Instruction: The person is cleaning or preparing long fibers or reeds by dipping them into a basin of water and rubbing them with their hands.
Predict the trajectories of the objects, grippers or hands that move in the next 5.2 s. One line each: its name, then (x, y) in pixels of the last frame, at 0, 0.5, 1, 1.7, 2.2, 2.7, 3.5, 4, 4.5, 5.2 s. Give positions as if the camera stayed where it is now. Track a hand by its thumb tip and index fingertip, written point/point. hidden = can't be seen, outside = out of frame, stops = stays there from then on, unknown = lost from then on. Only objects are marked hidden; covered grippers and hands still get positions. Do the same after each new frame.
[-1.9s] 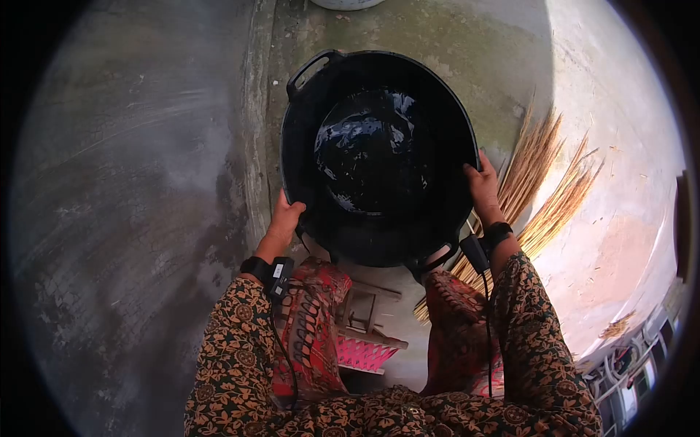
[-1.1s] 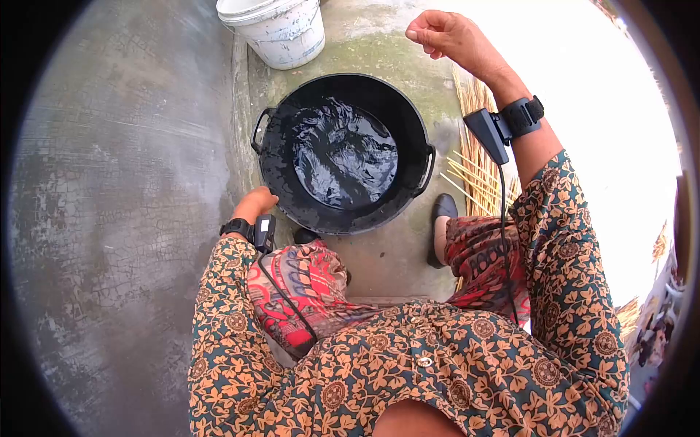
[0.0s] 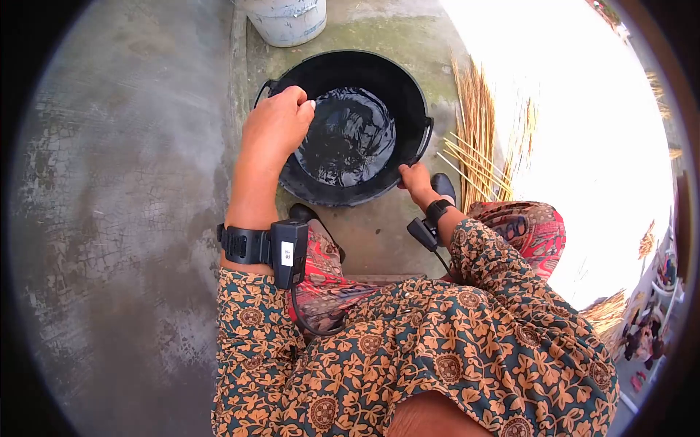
small bundle of golden reeds: (480, 168) (480, 168) (480, 168) (480, 168) (480, 168) (480, 168) (480, 168) (480, 168) (535, 162) (522, 176)
left hand: (307, 103)/(298, 105) (333, 124)/(323, 111) (357, 130)/(351, 113) (332, 130)/(326, 115) (341, 134)/(334, 119) (331, 138)/(326, 123) (328, 157)/(326, 143) (341, 150)/(337, 135) (355, 146)/(352, 135) (400, 139)/(402, 84)
right hand: (399, 166)/(401, 176) (416, 142)/(423, 161) (521, 108)/(521, 108) (497, 112)/(492, 107) (495, 115)/(492, 110) (524, 139)/(523, 137) (557, 184)/(559, 165) (497, 184)/(503, 152) (504, 197)/(501, 193) (542, 123)/(532, 118)

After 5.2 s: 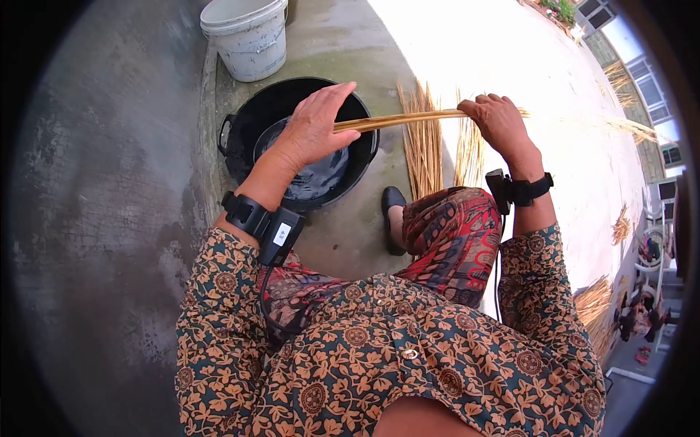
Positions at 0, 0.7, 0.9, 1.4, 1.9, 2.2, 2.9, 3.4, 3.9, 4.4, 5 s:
small bundle of golden reeds: (448, 114) (222, 24) (244, 20) (310, 13) (472, 15) (480, 16) (500, 25) (498, 47) (515, 40) (485, 56) (488, 60)
left hand: (351, 130)/(352, 82) (310, 60)/(321, 58) (317, 51)/(327, 47) (345, 42)/(346, 53) (396, 121)/(382, 117) (381, 120)/(361, 128) (365, 127)/(347, 132) (318, 69)/(340, 99) (378, 92)/(362, 85) (314, 118)/(305, 118) (311, 124)/(299, 119)
right hand: (475, 111)/(466, 110) (369, 71)/(366, 58) (334, 128)/(334, 111) (332, 144)/(322, 126) (445, 20)/(428, 40) (441, 16)/(416, 34) (482, 17)/(463, 50) (525, 39)/(509, 54) (510, 35)/(495, 53) (521, 57)/(513, 66) (524, 58)/(512, 64)

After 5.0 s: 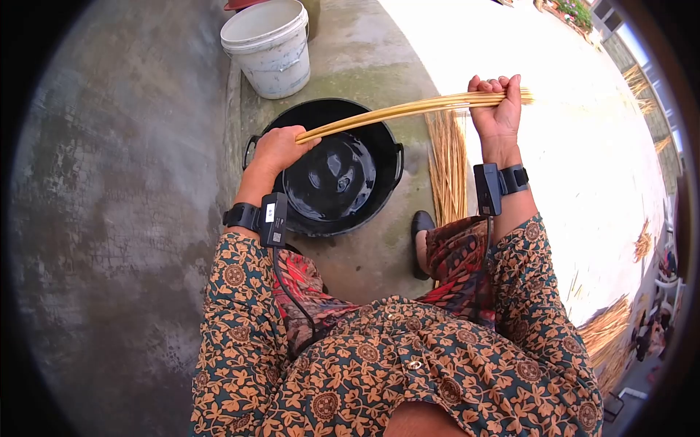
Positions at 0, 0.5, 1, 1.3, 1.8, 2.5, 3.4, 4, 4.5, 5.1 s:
black plastic basin with handles: (324, 167) (324, 167) (324, 167) (324, 167) (324, 167) (324, 167) (343, 173) stops
small bundle of golden reeds: (459, 101) (475, 80) (473, 83) (448, 68) (392, 75) (331, 87) (318, 102) (277, 115) (262, 114) (291, 81)
left hand: (317, 138)/(306, 133) (358, 149)/(349, 159) (364, 158)/(355, 157) (394, 133)/(395, 111) (390, 131)/(395, 119) (356, 115)/(354, 112) (339, 119)/(337, 121) (322, 99)/(325, 101) (298, 89)/(300, 90) (300, 89)/(305, 93)
right hand: (521, 80)/(507, 87) (516, 63)/(502, 59) (504, 47)/(479, 73) (434, 43)/(429, 79) (352, 72)/(362, 97) (329, 119)/(331, 89) (386, 233)/(377, 228) (354, 187)/(356, 190) (377, 179)/(374, 183) (337, 109)/(341, 120)

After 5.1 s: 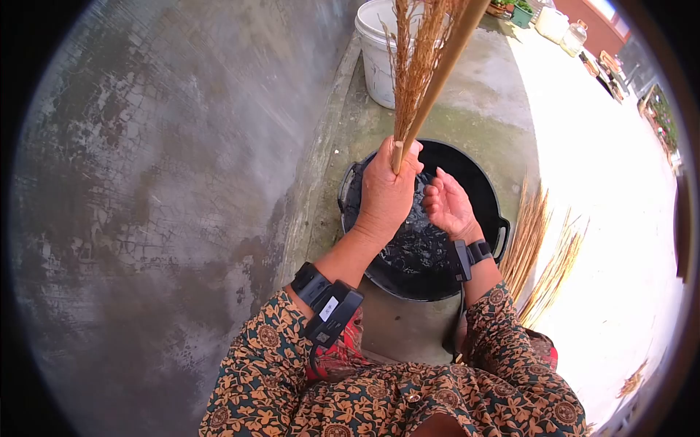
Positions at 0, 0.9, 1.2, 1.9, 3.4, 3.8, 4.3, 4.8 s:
small bundle of golden reeds: (406, 129) (492, 142) (504, 144) (488, 160) (487, 164) (491, 169) (485, 175) (484, 177)
left hand: (413, 145)/(416, 149) (482, 178)/(470, 162) (484, 190)/(476, 175) (474, 207)/(470, 173) (474, 201)/(474, 194) (480, 217)/(480, 206) (477, 219)/(476, 199) (471, 219)/(464, 212)
right hand: (443, 170)/(442, 186) (473, 157)/(471, 131) (472, 166)/(470, 142) (458, 192)/(462, 180) (454, 209)/(457, 195) (460, 206)/(464, 194) (456, 225)/(460, 207) (458, 218)/(463, 200)

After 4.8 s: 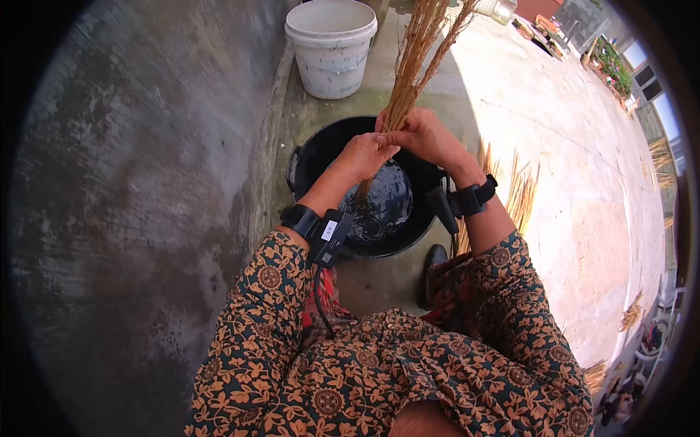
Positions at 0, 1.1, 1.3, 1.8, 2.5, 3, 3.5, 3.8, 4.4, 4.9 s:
small bundle of golden reeds: (398, 113) (407, 87) (409, 90) (428, 96) (429, 82) (388, 84) (334, 93) (337, 108) (319, 114) (342, 87)
left hand: (398, 150)/(392, 149) (401, 122)/(398, 120) (410, 129)/(402, 139) (429, 150)/(416, 163) (424, 143)/(413, 142) (390, 114)/(361, 82) (352, 100)/(357, 103) (342, 123)/(344, 125) (329, 124)/(330, 126) (350, 111)/(344, 109)
right hand: (381, 139)/(383, 129) (397, 82)/(386, 81) (409, 75)/(394, 78) (421, 63)/(415, 86) (410, 63)/(409, 68) (369, 113)/(370, 109) (345, 157)/(338, 132) (383, 176)/(384, 173) (397, 191)/(393, 192) (335, 69)/(328, 83)

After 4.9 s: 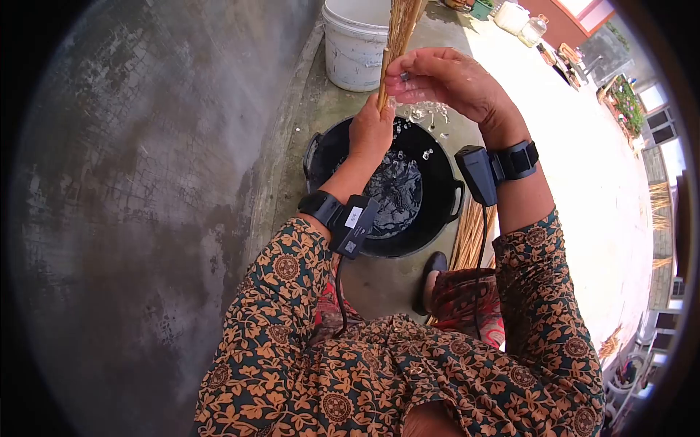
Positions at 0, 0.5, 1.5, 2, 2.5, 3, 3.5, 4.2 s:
small bundle of golden reeds: (387, 79) (416, 71) (439, 92) (470, 88) (469, 85) (483, 79) (529, 96) (538, 98)
left hand: (392, 105)/(385, 102) (411, 102)/(402, 96) (427, 134)/(426, 132) (433, 146)/(422, 150) (443, 137)/(427, 140) (429, 142)/(412, 151) (433, 163)/(415, 169) (447, 143)/(436, 158)
right hand: (409, 59)/(394, 71) (400, 92)/(417, 81) (430, 92)/(430, 86) (479, 70)/(462, 65) (460, 81)/(451, 79) (473, 77)/(463, 74) (535, 77)/(514, 82) (541, 79)/(519, 82)

